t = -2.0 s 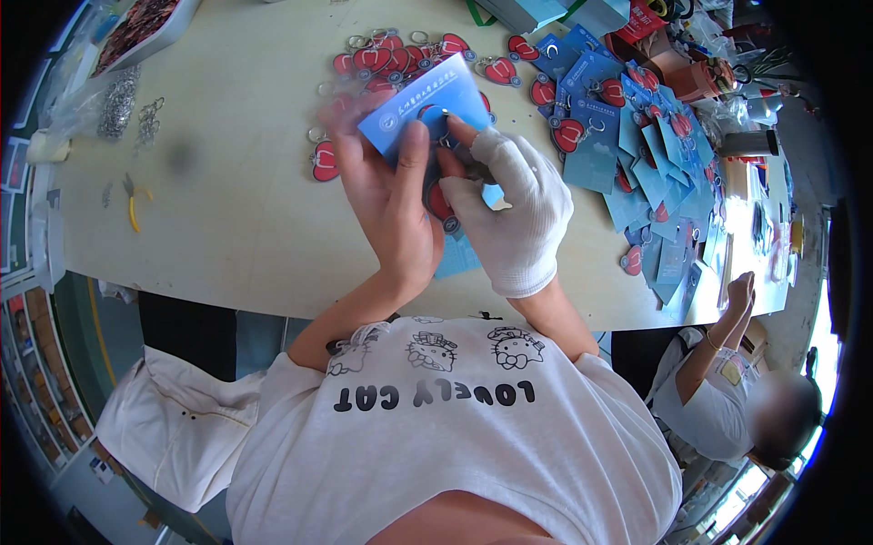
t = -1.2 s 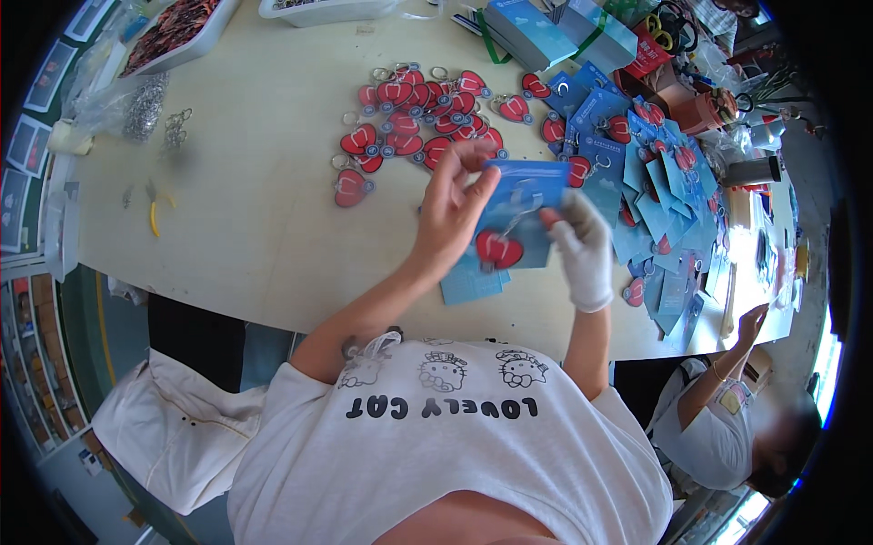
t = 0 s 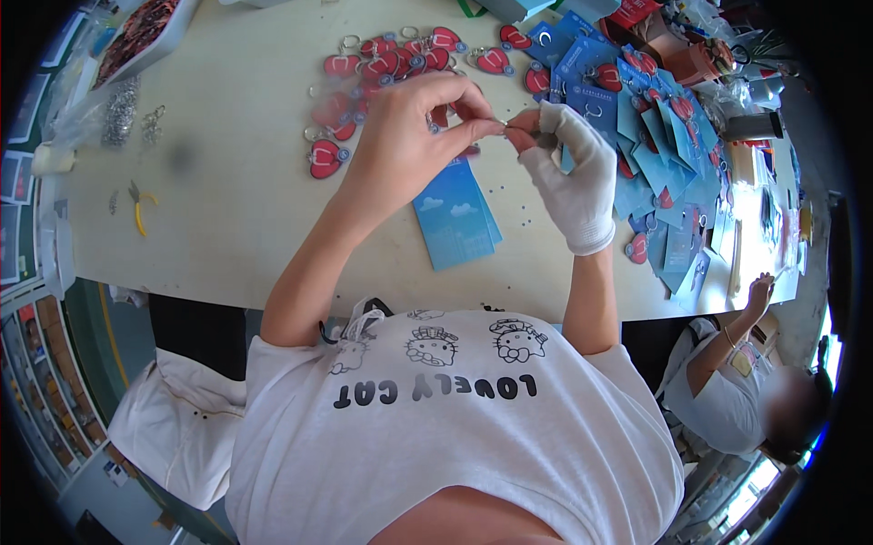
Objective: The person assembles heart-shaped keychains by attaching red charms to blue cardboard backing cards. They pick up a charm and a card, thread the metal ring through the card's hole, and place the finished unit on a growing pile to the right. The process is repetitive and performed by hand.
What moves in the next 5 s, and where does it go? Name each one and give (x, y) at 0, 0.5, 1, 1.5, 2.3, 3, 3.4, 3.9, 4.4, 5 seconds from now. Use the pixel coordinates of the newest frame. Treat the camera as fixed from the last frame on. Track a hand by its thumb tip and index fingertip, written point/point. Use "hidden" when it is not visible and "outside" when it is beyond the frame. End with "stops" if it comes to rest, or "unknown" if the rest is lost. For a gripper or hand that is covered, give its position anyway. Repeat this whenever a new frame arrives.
blue backing card: (452, 211) (438, 196) (431, 184) (437, 182) (420, 153) (443, 143) (435, 143) (429, 148) (588, 161) hidden
red heart keychain: (467, 147) (467, 227) (453, 200) (463, 206) (492, 191) (456, 175) (450, 176) (444, 186) (549, 171) hidden
blue backing card: hidden hidden (451, 130) (453, 208) (449, 161) stops
left hand: (488, 136)/(481, 115) (428, 191)/(398, 151) (400, 135)/(413, 150) (416, 152)/(416, 145) (399, 136)/(394, 121) (440, 142)/(433, 128) (429, 139)/(422, 116) (417, 136)/(407, 124) (428, 104)/(419, 86) (358, 40)/(347, 39)
right hand: (520, 144)/(523, 127) (491, 198)/(472, 195) (467, 165)/(476, 162) (470, 159)/(473, 157) (510, 168)/(511, 158) (469, 128)/(474, 128) (464, 137)/(470, 135) (447, 151)/(459, 151) (626, 156)/(631, 136) (646, 118)/(668, 102)

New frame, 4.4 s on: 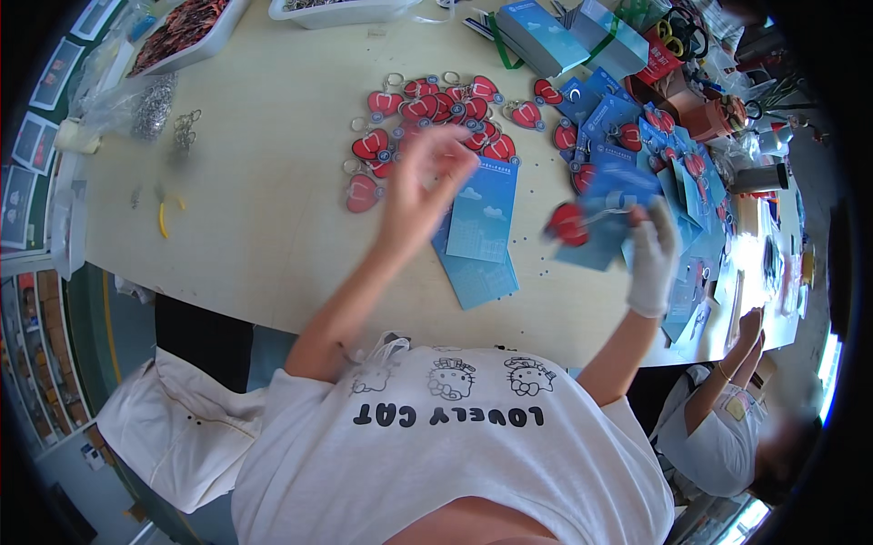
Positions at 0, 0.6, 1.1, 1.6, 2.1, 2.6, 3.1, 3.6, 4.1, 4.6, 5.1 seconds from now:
blue backing card: (482, 208) (482, 208) (482, 208) (485, 208) (496, 188) (488, 189) (478, 188) (480, 184) (552, 211) hidden hidden
red heart keychain: (385, 102) (385, 101) (488, 234) (526, 231) (530, 235) (514, 237) (488, 246) (501, 225) (529, 241) hidden hidden
red heart keychain: hidden hidden (429, 89) (429, 89) (429, 89) (429, 89) (429, 89) (429, 89) (429, 89) (424, 88) (470, 167)
left hand: (471, 156)/(462, 136) (403, 77)/(392, 74) (498, 173)/(488, 167) (484, 196)/(458, 159) (490, 179)/(489, 160) (484, 180)/(483, 161) (463, 170)/(469, 163) (466, 175)/(469, 161) (467, 172)/(466, 162) (413, 91)/(403, 82) (499, 164)/(501, 151)
right hand: (640, 216)/(646, 195) (661, 180)/(683, 166) (515, 187)/(519, 172) (557, 194)/(554, 189) (524, 176)/(517, 180) (514, 181)/(510, 185) (489, 210)/(493, 204) (507, 173)/(514, 147) (582, 208)/(590, 184) (715, 210)/(749, 219) (506, 189)/(513, 164)

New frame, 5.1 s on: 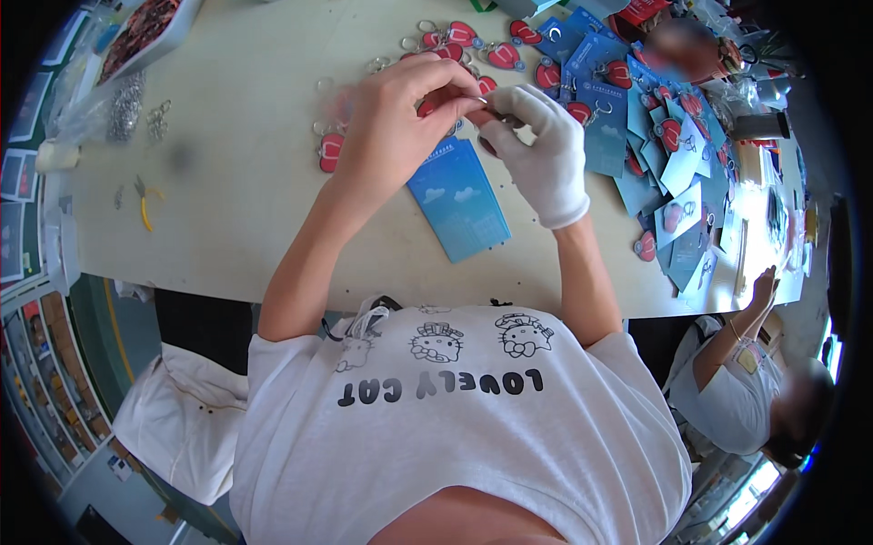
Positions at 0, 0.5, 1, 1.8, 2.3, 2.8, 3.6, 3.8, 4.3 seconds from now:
blue backing card: (458, 200) (450, 196) (444, 201) (450, 142) (436, 126) (478, 151) hidden hidden hidden
red heart keychain: (439, 109) (488, 211) (486, 182) (456, 161) (456, 151) (471, 188) hidden hidden hidden
red heart keychain: hidden hidden hidden hidden hidden (329, 102) (338, 105) (337, 105) (425, 165)
left hand: (469, 101)/(469, 87) (445, 196)/(420, 152) (431, 157)/(406, 141) (442, 141)/(416, 123) (427, 132)/(396, 114) (464, 132)/(450, 108) (341, 82)/(330, 77) (347, 66)/(336, 64) (442, 119)/(421, 93)
right hand: (483, 129)/(487, 101) (497, 181)/(485, 193) (491, 184)/(482, 179) (479, 140)/(474, 128) (456, 141)/(455, 138) (517, 143)/(518, 123) (678, 120)/(718, 116) (607, 95)/(618, 65) (490, 125)/(485, 103)

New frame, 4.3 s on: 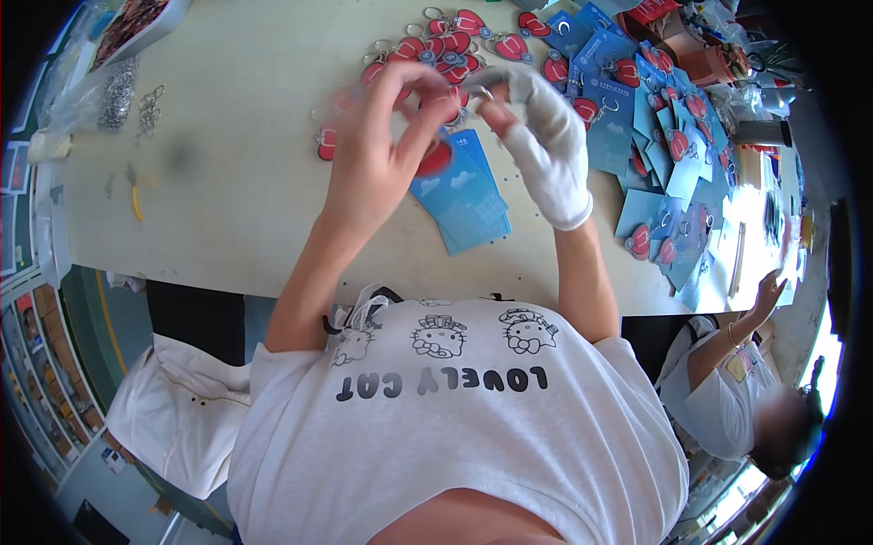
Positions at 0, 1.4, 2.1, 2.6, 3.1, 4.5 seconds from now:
blue backing card: (457, 198) (468, 156) (458, 149) (478, 152) (667, 137) hidden
red heart keychain: (434, 157) (507, 210) (504, 212) (602, 164) (653, 139) hidden
left hand: (452, 110)/(431, 81) (460, 158)/(447, 133) (453, 153)/(434, 130) (454, 175)/(457, 156) (377, 85)/(361, 67) (451, 152)/(434, 109)
right hand: (500, 118)/(497, 95) (486, 156)/(483, 158) (479, 161)/(474, 161) (500, 160)/(523, 114) (703, 155)/(706, 146) (529, 150)/(517, 151)

